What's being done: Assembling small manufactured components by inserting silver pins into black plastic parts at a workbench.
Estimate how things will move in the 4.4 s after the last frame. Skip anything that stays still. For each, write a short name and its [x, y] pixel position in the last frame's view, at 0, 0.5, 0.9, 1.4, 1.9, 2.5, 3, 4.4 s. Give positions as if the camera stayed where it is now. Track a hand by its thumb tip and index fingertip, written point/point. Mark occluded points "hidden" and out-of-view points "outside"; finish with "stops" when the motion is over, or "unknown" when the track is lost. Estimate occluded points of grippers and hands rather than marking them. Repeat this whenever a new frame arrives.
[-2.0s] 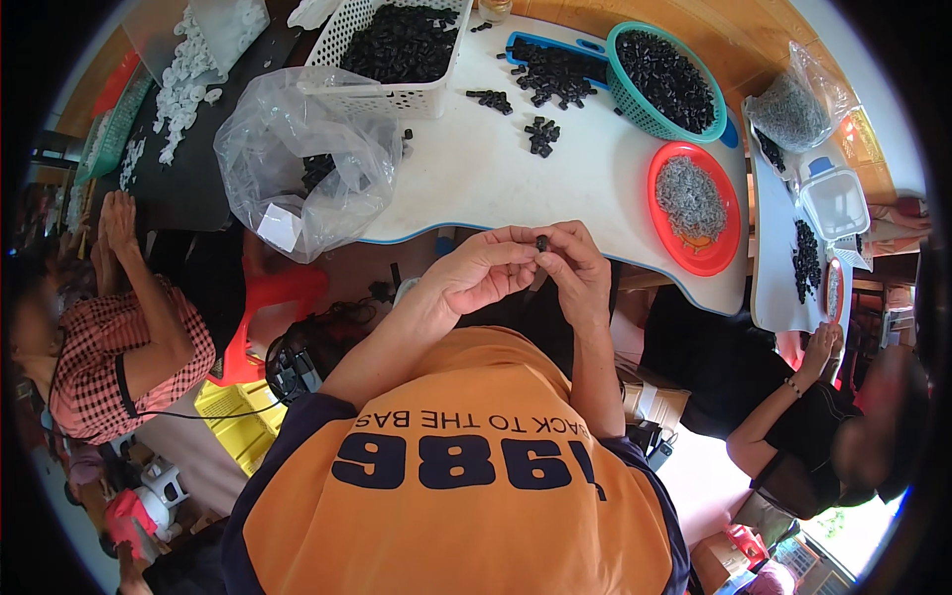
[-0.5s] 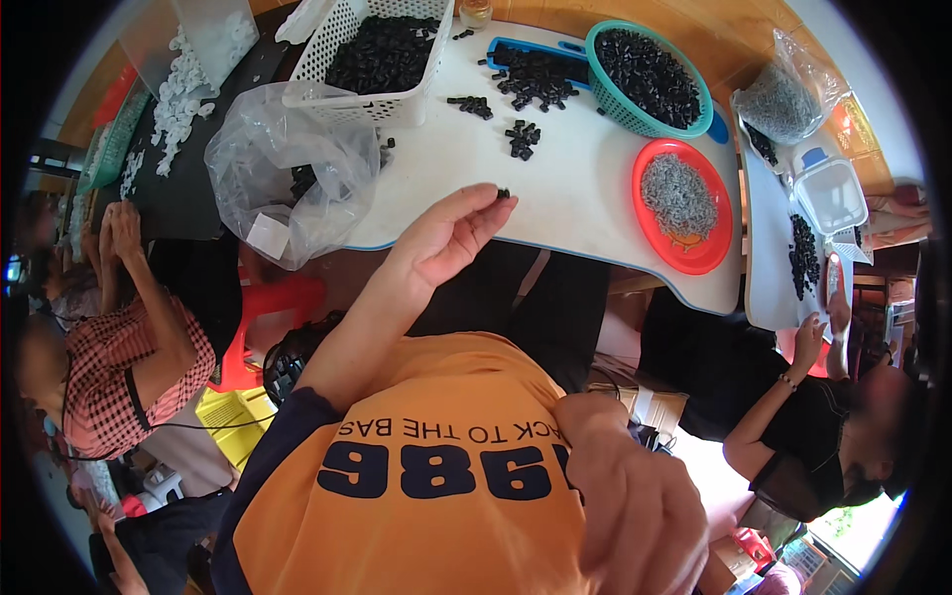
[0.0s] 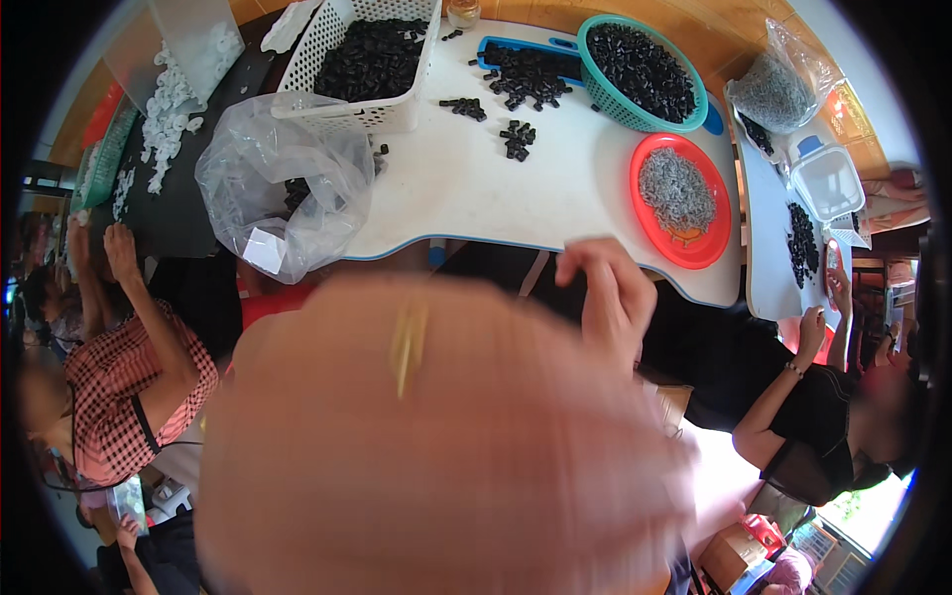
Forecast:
small black plastic part: hidden hidden [522, 158] [525, 165] [522, 164] [564, 245] [537, 234] [517, 237]
left hand: [528, 593]/[645, 460] outside [428, 218]/[444, 198] [491, 211]/[502, 198] [683, 547]/[654, 528] [549, 253]/[563, 235] [535, 245]/[541, 229] [513, 245]/[519, 232]
right hand: [584, 261]/[566, 252] [543, 164]/[546, 156] [525, 167]/[529, 155] [528, 176]/[531, 162] [527, 174]/[527, 161] [570, 250]/[577, 240] [680, 245]/[682, 240] [652, 216]/[653, 211]

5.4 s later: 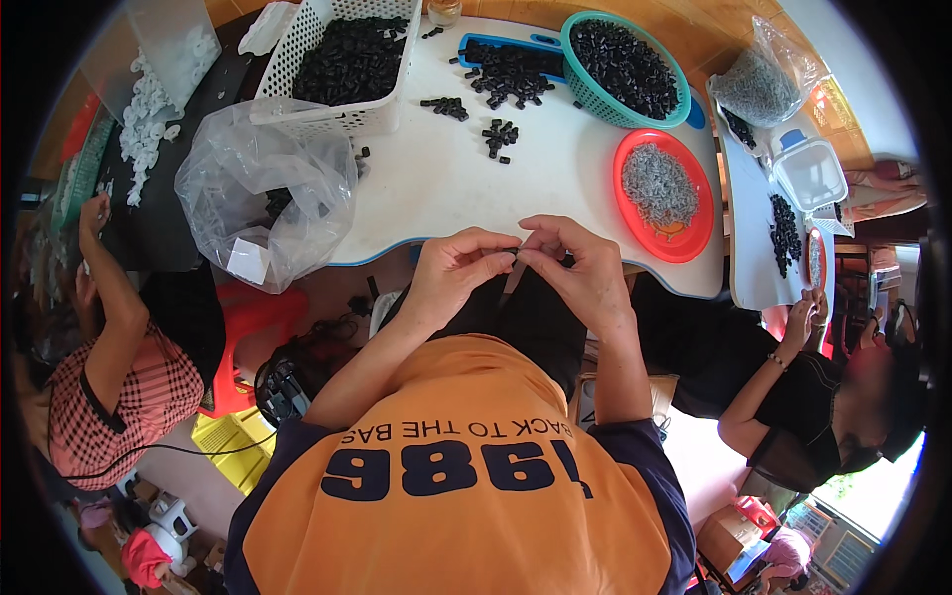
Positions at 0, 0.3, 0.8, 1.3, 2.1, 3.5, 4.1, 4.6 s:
small black plastic part: [513, 253] [505, 269] [460, 245] [456, 245] [448, 254] [438, 264] [431, 261] [469, 294]
small black plastic insert: hidden hidden hidden hidden [529, 131] [446, 260] hidden hidden
left hand: [505, 262]/[515, 245] [490, 273]/[503, 261] [446, 251]/[454, 238] [444, 249]/[452, 238] [437, 255]/[444, 246] [420, 275]/[428, 257] [415, 256]/[434, 227] [454, 302]/[472, 268]
right hand: [527, 259]/[525, 227] [504, 270]/[491, 244] [506, 133]/[494, 121] [549, 149]/[543, 136] [524, 135]/[521, 126] [448, 276]/[448, 264] [416, 281]/[414, 245] [459, 316]/[458, 279]

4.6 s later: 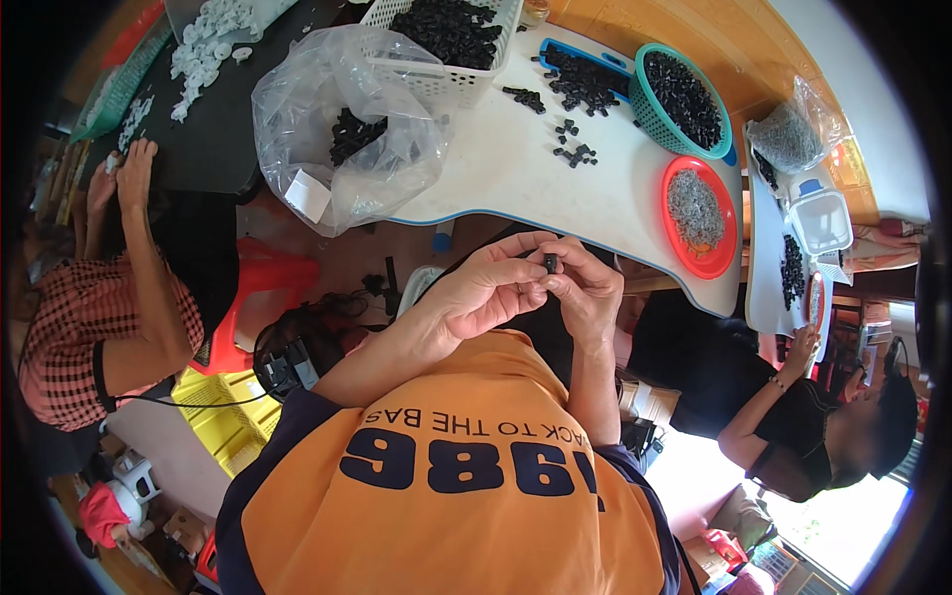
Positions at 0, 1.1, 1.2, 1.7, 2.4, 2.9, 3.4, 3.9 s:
small black plastic part: hidden hidden hidden hidden [579, 216] [580, 229] [572, 237] [601, 242]
left hand: [536, 268]/[554, 241] [497, 67]/[512, 65] [504, 57]/[516, 58] [568, 166]/[567, 156] [576, 224]/[581, 212] [579, 240]/[583, 225] [568, 248]/[573, 233] [592, 251]/[602, 221]
right hand: [537, 283]/[541, 248] [620, 210]/[618, 191] [637, 219]/[634, 204] [722, 286]/[723, 276] [679, 240]/[682, 242] [683, 246]/[686, 243] [686, 245]/[689, 242] [620, 251]/[624, 242]

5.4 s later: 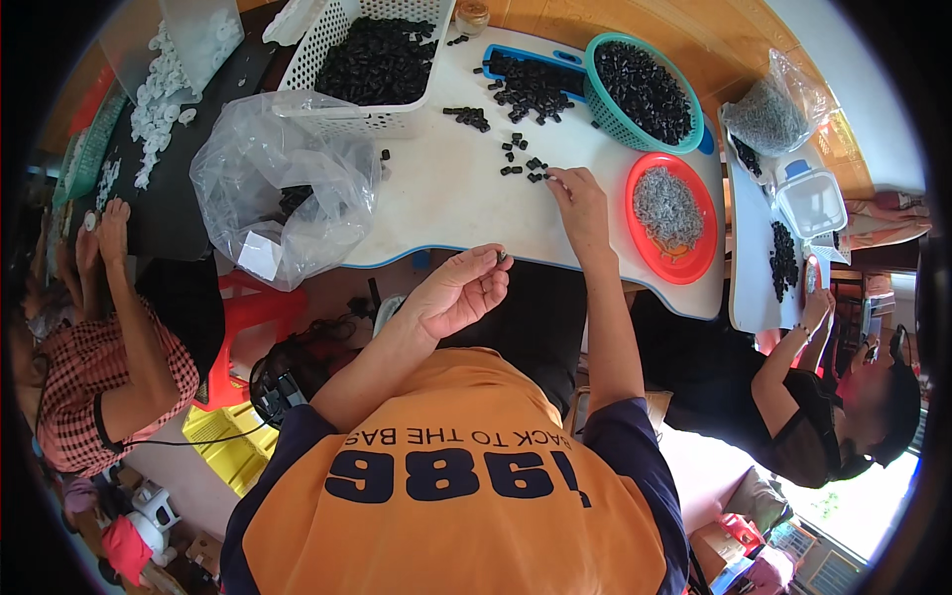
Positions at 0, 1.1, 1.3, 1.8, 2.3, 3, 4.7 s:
small black plastic part: [500, 257] [504, 246] [506, 251] [509, 254] [512, 262] [521, 268] hidden
small black plastic insert: [547, 176] [515, 247] [513, 250] hidden hidden hidden hidden
left hand: [487, 256]/[496, 250] [484, 246]/[494, 236] [490, 248]/[496, 237] [491, 252]/[506, 240] [497, 257]/[507, 249] [503, 264]/[515, 260] [493, 177]/[488, 167]
right hand: [552, 184]/[553, 174] [524, 255]/[526, 239] [522, 257]/[524, 240] [505, 267]/[508, 243] [505, 275]/[504, 244] [515, 277]/[512, 251] [655, 251]/[659, 245]

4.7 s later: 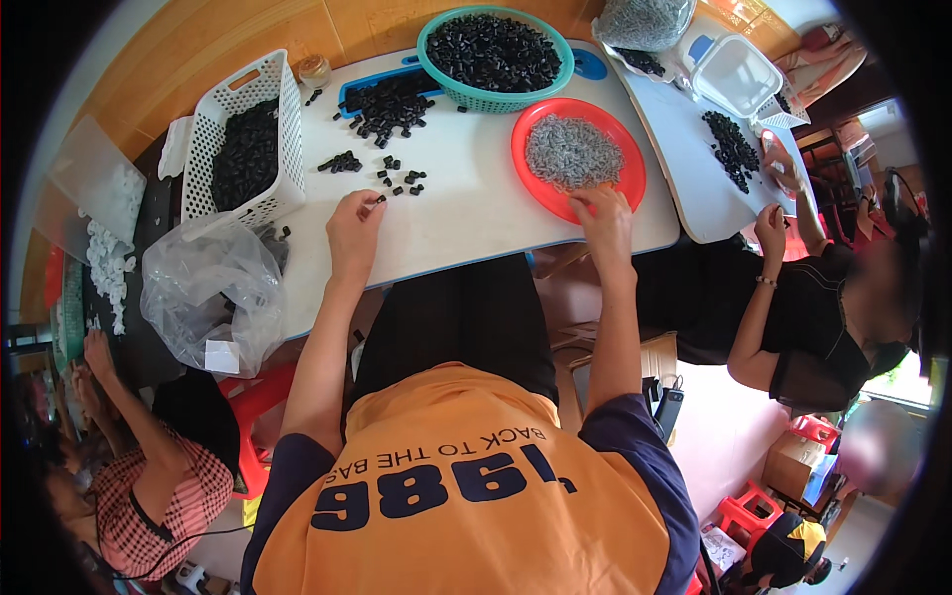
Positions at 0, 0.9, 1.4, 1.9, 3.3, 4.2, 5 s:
small black plastic part: [381, 198] [416, 262] [433, 272] [413, 265] [376, 310] [417, 273] [420, 294]
small black plastic insert: hidden hidden hidden hidden [452, 181] [423, 276] hidden
small silver pin: hidden hidden [449, 269] [423, 269] hidden hidden hidden
left hand: [384, 207]/[377, 199] [419, 270]/[414, 259] [429, 287]/[427, 259] [398, 273]/[403, 262] [365, 316]/[365, 314] [397, 280]/[404, 265] [395, 296]/[402, 278]
right hand: [575, 203]/[577, 194] [568, 195]/[567, 187] [466, 264]/[460, 250] [430, 272]/[429, 257] [434, 180]/[436, 171] [431, 284]/[428, 268] [417, 307]/[405, 277]

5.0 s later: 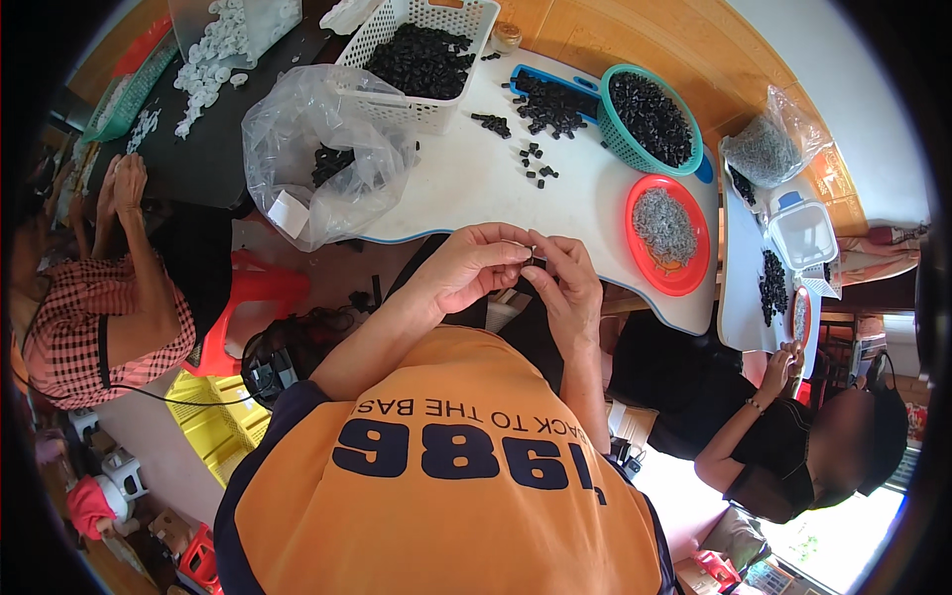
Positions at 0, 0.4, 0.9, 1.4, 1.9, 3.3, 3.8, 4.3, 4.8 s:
small silver pin: hidden hidden hidden hidden hidden hidden hidden [604, 245] [565, 252]
left hand: [517, 251]/[529, 241] [522, 255]/[532, 243] [531, 257]/[543, 249] [535, 264]/[542, 257] [536, 266]/[550, 257] [540, 185]/[535, 177] [531, 207]/[537, 202] [557, 248]/[564, 234] [551, 261]/[556, 251]
right hand: [527, 271]/[532, 242] [534, 265]/[536, 240] [538, 262]/[541, 239] [537, 274]/[545, 243] [541, 275]/[544, 247] [620, 260]/[618, 249] [647, 252]/[650, 249] [608, 251]/[607, 243] [570, 258]/[571, 243]

